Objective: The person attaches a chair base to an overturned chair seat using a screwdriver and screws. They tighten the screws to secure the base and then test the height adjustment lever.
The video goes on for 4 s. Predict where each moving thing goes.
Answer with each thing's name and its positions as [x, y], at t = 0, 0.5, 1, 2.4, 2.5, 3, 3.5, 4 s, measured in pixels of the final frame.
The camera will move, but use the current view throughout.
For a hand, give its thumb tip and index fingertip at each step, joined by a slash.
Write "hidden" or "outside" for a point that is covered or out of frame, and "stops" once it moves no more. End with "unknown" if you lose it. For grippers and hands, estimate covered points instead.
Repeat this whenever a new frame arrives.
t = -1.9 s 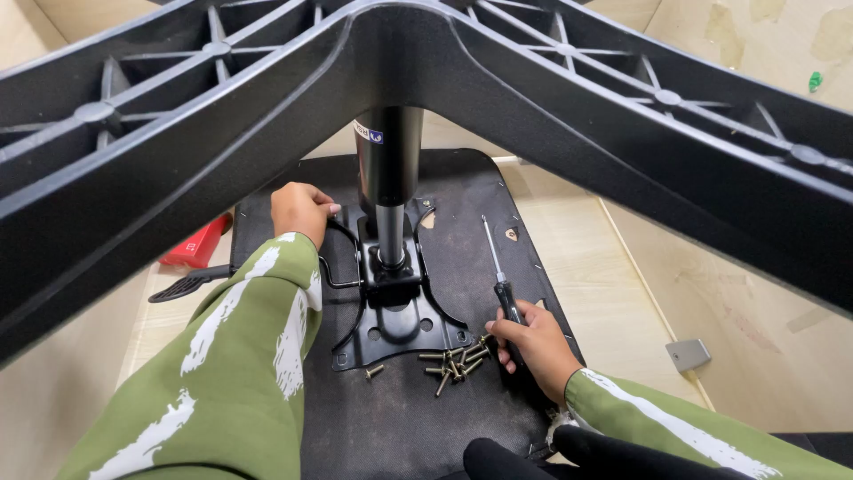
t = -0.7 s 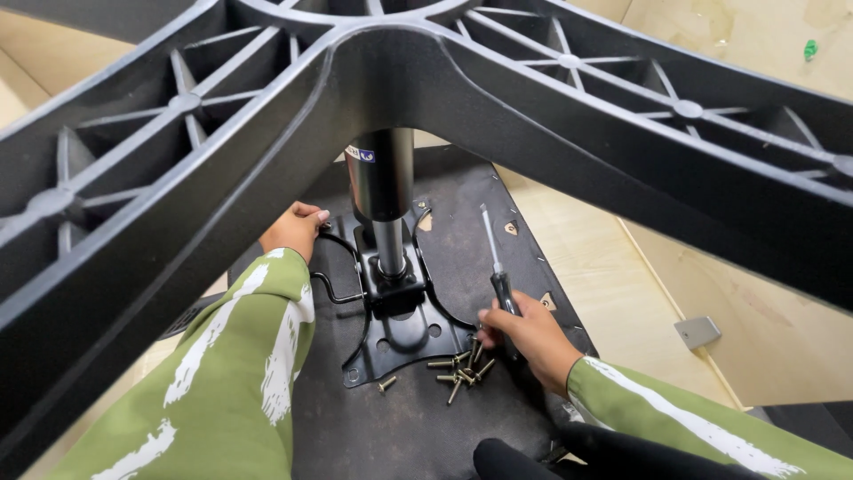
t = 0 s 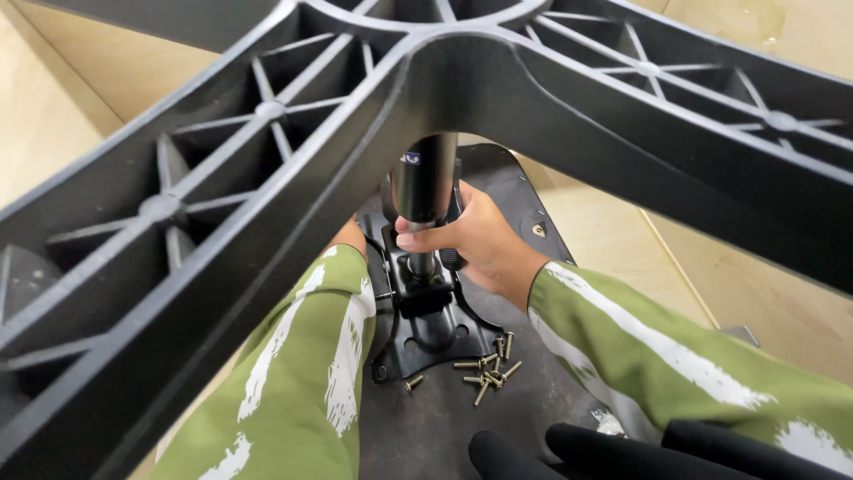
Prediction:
black-handled screwdriver: [457, 171] [469, 165] [460, 167] [463, 168] [462, 170] [465, 166] [461, 165] [466, 156]
black star chair base with gas cylinder and mounting plate: [425, 157] [429, 154] [415, 144] [420, 148] [420, 149] [419, 144] [420, 149] [426, 147]
left hand: [341, 207]/[333, 211] [342, 208]/[339, 214] [345, 201]/[342, 206] [354, 202]/[345, 205] [354, 206]/[347, 208] [353, 206]/[348, 206] [358, 208]/[352, 211] [356, 215]/[350, 219]

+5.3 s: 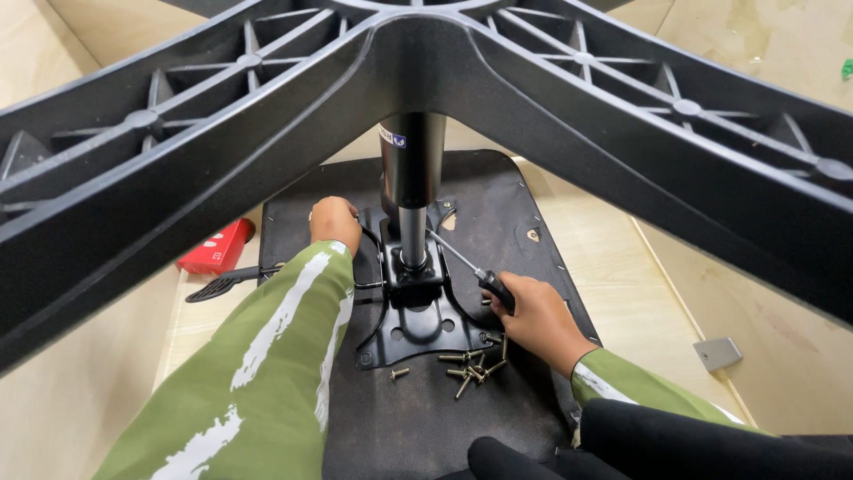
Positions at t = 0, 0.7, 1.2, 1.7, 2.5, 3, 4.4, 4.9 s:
black-handled screwdriver: [482, 276] [462, 356] [465, 354] [549, 300] [547, 292] stops
left hand: [350, 221]/[354, 213] [347, 220]/[352, 218] [344, 217]/[346, 208] [359, 214]/[358, 210] [351, 207]/[357, 199] [352, 205]/[358, 190] [352, 200]/[358, 195] [358, 206]/[351, 198]
right hand: [493, 303]/[496, 298] [467, 379]/[470, 365] [467, 372]/[463, 344] [521, 331]/[533, 333] [520, 325]/[533, 326] stops

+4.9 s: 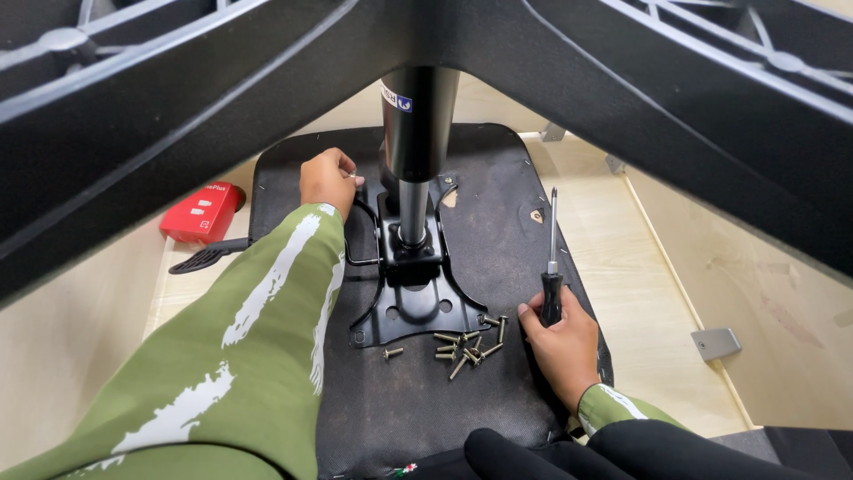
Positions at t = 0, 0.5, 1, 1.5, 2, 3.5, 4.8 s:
black-handled screwdriver: [552, 273] [551, 274] [549, 272] [503, 293] [505, 304] stops
left hand: [357, 181]/[350, 172] [365, 180]/[358, 179] [355, 178]/[352, 176] [323, 188]/[322, 190] [338, 198]/[338, 204] [347, 187]/[344, 177] [350, 185]/[351, 184]
right hand: [522, 309]/[534, 309] [523, 308]/[534, 309] [522, 308]/[534, 309] [512, 313]/[528, 307] [416, 247]/[421, 201] [394, 232]/[405, 187] [393, 231]/[405, 176]

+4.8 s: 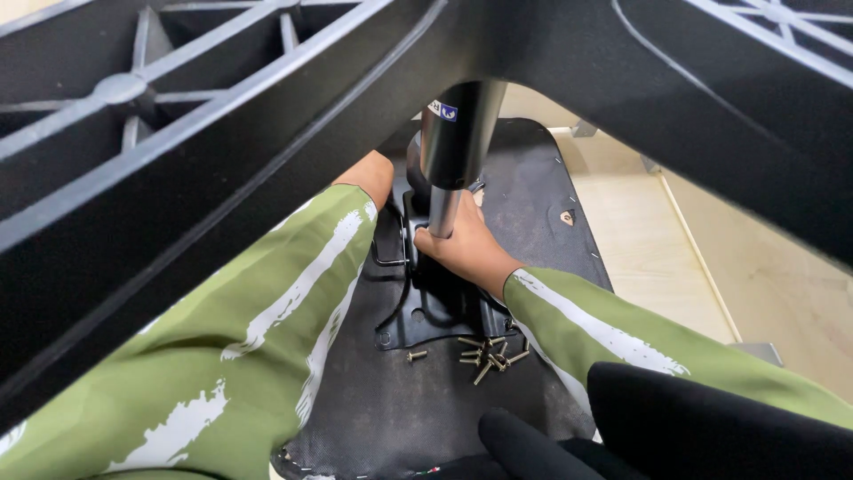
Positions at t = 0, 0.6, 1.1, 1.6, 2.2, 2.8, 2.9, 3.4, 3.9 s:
black star chair base with gas cylinder and mounting plate: [461, 115] [461, 114] [463, 104] [466, 103] [466, 103] [467, 95] [469, 100] [481, 119] [459, 157]
left hand: [375, 180]/[375, 179] [368, 184]/[368, 181] [371, 190]/[370, 191] [374, 189]/[373, 186] [384, 182]/[384, 182] [373, 184]/[373, 183] [370, 180]/[370, 186] [380, 212]/[378, 210] [396, 297]/[383, 262]
right hand: [421, 234]/[435, 176] [422, 236]/[439, 176] [420, 236]/[439, 172] [417, 234]/[440, 168] [417, 233]/[443, 172] [419, 232]/[444, 171] [420, 233]/[442, 170] [432, 251]/[478, 224] [406, 311]/[391, 288]

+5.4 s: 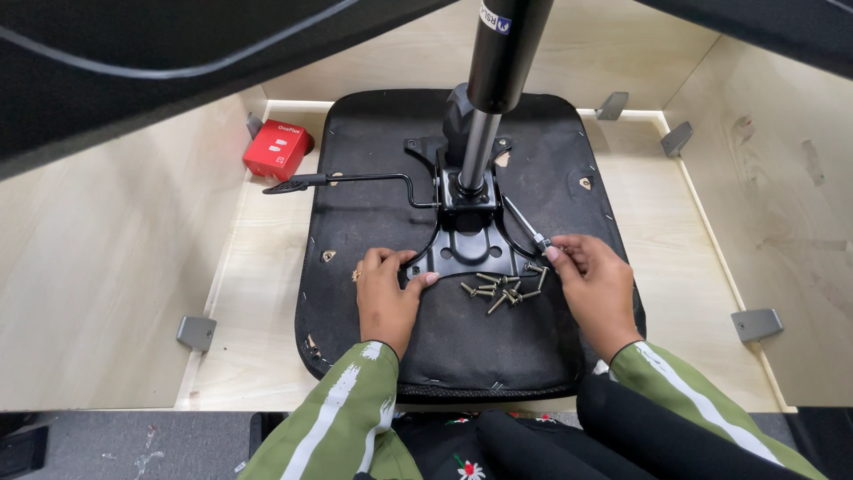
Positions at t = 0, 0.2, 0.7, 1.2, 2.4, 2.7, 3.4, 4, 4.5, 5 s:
black-handled screwdriver: [541, 243] [541, 243] [541, 243] [541, 243] [541, 243] [541, 243] [541, 243] [541, 243] [541, 243] [559, 239]
brass-coloured screw: hidden hidden [539, 295] [540, 264] hidden hidden hidden [537, 264] stops
right hand: [550, 252]/[556, 242] [529, 272]/[533, 265] [538, 298]/[539, 290] [537, 268]/[540, 253] [519, 262]/[538, 263] [520, 262]/[545, 264] [531, 268]/[539, 269] [531, 266]/[541, 260] [526, 268]/[546, 267] [569, 268]/[573, 235]

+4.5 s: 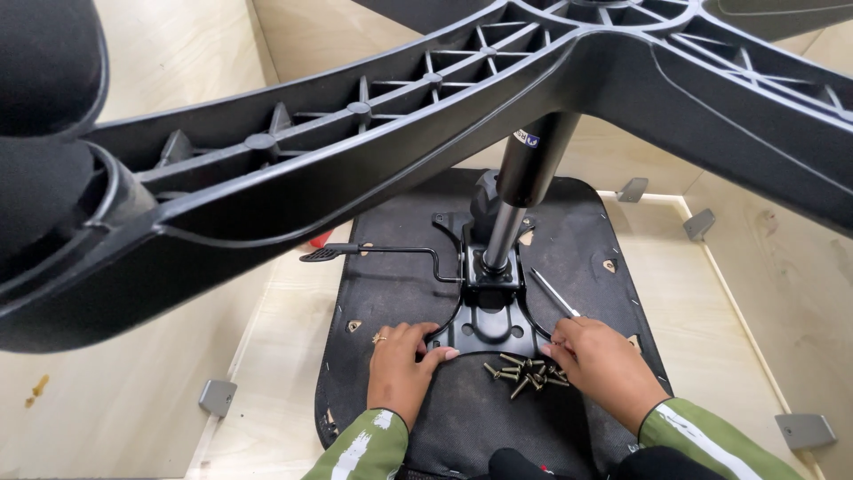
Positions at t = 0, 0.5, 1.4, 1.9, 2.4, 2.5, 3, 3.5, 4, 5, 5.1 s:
black-handled screwdriver: [574, 315] [575, 320] [580, 319] [629, 325] [624, 329] [622, 329] [613, 330] [609, 317] [596, 318] [613, 280] [610, 276]
left hand: [455, 354]/[436, 328] [454, 354]/[435, 329] [454, 352]/[434, 328] [454, 353]/[436, 328] [455, 353]/[436, 328] [455, 354]/[436, 329] [454, 354]/[435, 328] [455, 354]/[435, 331] [453, 356]/[437, 330] [620, 314]/[596, 267] [608, 306]/[591, 273]
right hand: [542, 348]/[562, 347] [585, 349]/[590, 315] [595, 354]/[612, 319] [660, 311]/[687, 287] [652, 311]/[677, 286] [651, 309]/[676, 285] [628, 310]/[660, 281] [619, 288]/[641, 222] [595, 286]/[620, 262] [591, 289]/[613, 254] [595, 289]/[609, 244]

